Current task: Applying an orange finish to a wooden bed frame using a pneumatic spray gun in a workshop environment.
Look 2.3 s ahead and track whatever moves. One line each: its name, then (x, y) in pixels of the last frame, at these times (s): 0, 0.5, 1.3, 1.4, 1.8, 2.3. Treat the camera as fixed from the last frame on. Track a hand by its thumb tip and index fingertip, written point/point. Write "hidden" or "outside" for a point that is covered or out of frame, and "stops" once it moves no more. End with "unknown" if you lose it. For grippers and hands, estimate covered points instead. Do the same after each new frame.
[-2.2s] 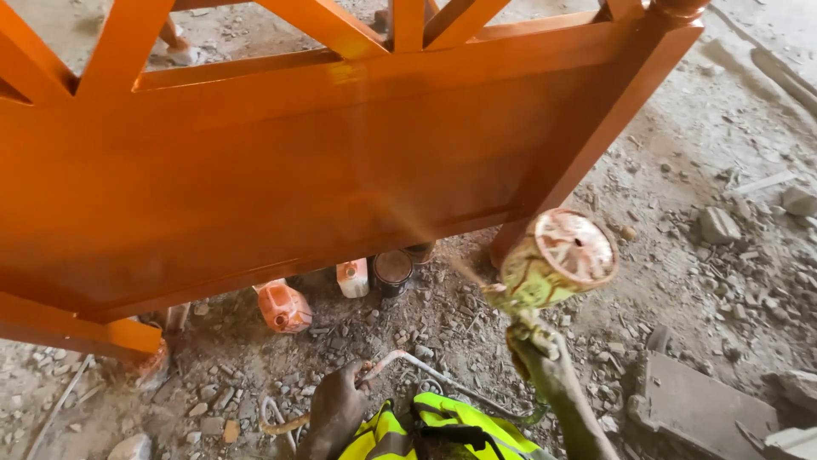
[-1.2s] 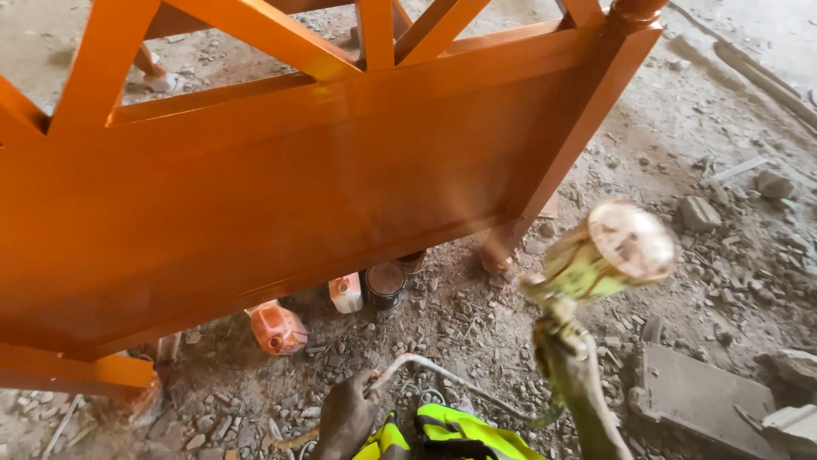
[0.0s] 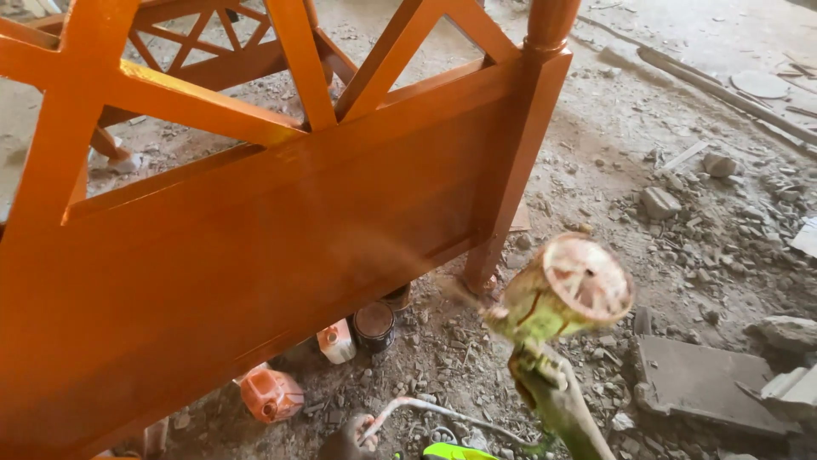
paint-stained spray gun with cup: (546, 307) (540, 311) (558, 264) (517, 268) (205, 349) outside
air hose: (434, 408) (436, 396) (416, 380) (401, 386) (277, 444) outside
left hand: (368, 443)/(374, 423) (376, 436)/(377, 418) (354, 424)/(350, 406) (346, 441)/(342, 421) outside outside
right hand: (520, 360)/(515, 373) (514, 369)/(505, 368) (505, 320)/(504, 325) (467, 328)/(470, 340) (200, 426)/(224, 439) outside

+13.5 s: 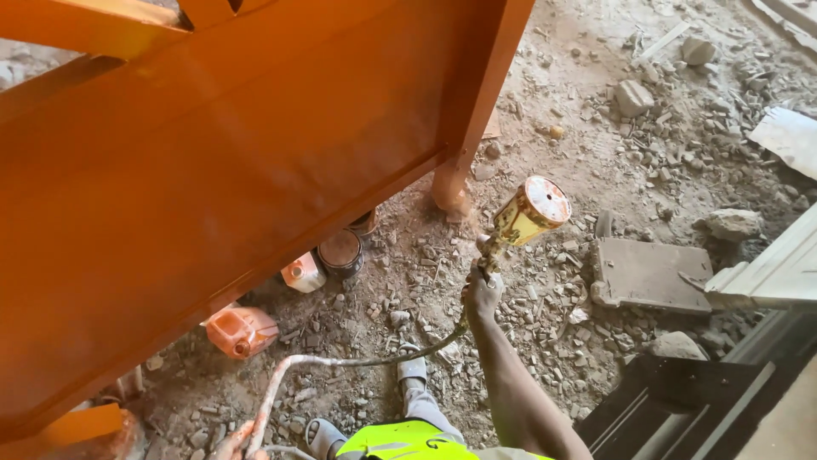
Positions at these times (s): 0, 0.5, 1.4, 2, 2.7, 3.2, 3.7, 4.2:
paint-stained spray gun with cup: (517, 224) (500, 225) (496, 216) (450, 269) (255, 404) outside hidden hidden
air hose: (345, 362) (351, 386) (318, 409) outside outside outside outside outside
left hand: (246, 425)/(270, 414) outside/(264, 432) outside outside outside outside outside outside
right hand: (477, 263)/(472, 272) (464, 270)/(462, 285) (460, 272)/(450, 290) (412, 327)/(409, 339) outside outside unknown

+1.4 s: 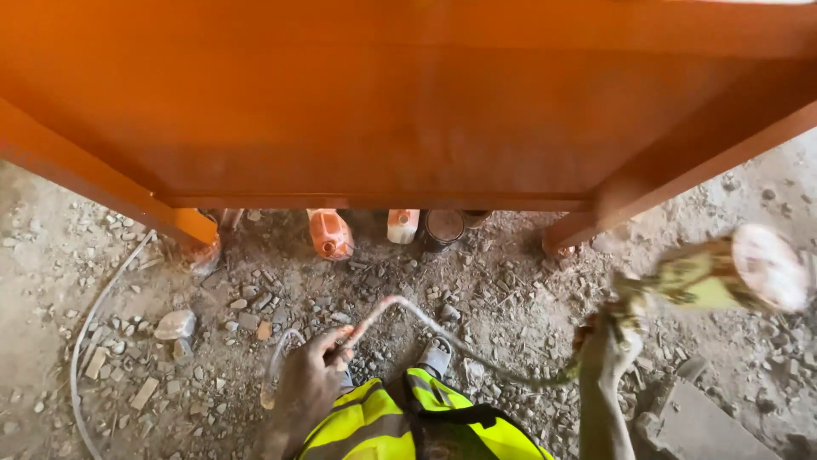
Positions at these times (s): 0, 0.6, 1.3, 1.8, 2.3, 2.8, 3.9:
paint-stained spray gun with cup: (683, 281) (632, 294) (416, 289) (315, 290) hidden hidden (280, 270)
air hose: (434, 327) (353, 324) (289, 336) (223, 353) (217, 312) (162, 310) (158, 347)
left hand: (345, 353)/(348, 332) (273, 333)/(281, 310) (233, 329)/(242, 303) (171, 350)/(189, 327) (158, 348)/(173, 320) (109, 354)/(131, 331) (101, 381)/(116, 356)
right hand: (606, 305)/(589, 314) (555, 318)/(540, 327) (378, 353)/(373, 373) (289, 355)/(298, 351) unknown

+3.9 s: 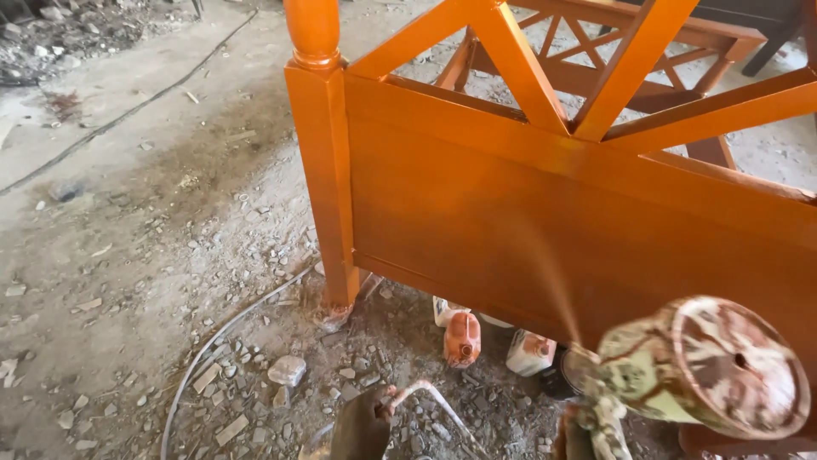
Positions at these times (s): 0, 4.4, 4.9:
paint-stained spray gun with cup: (651, 373) outside outside
right hand: (537, 407)/(549, 437) outside outside

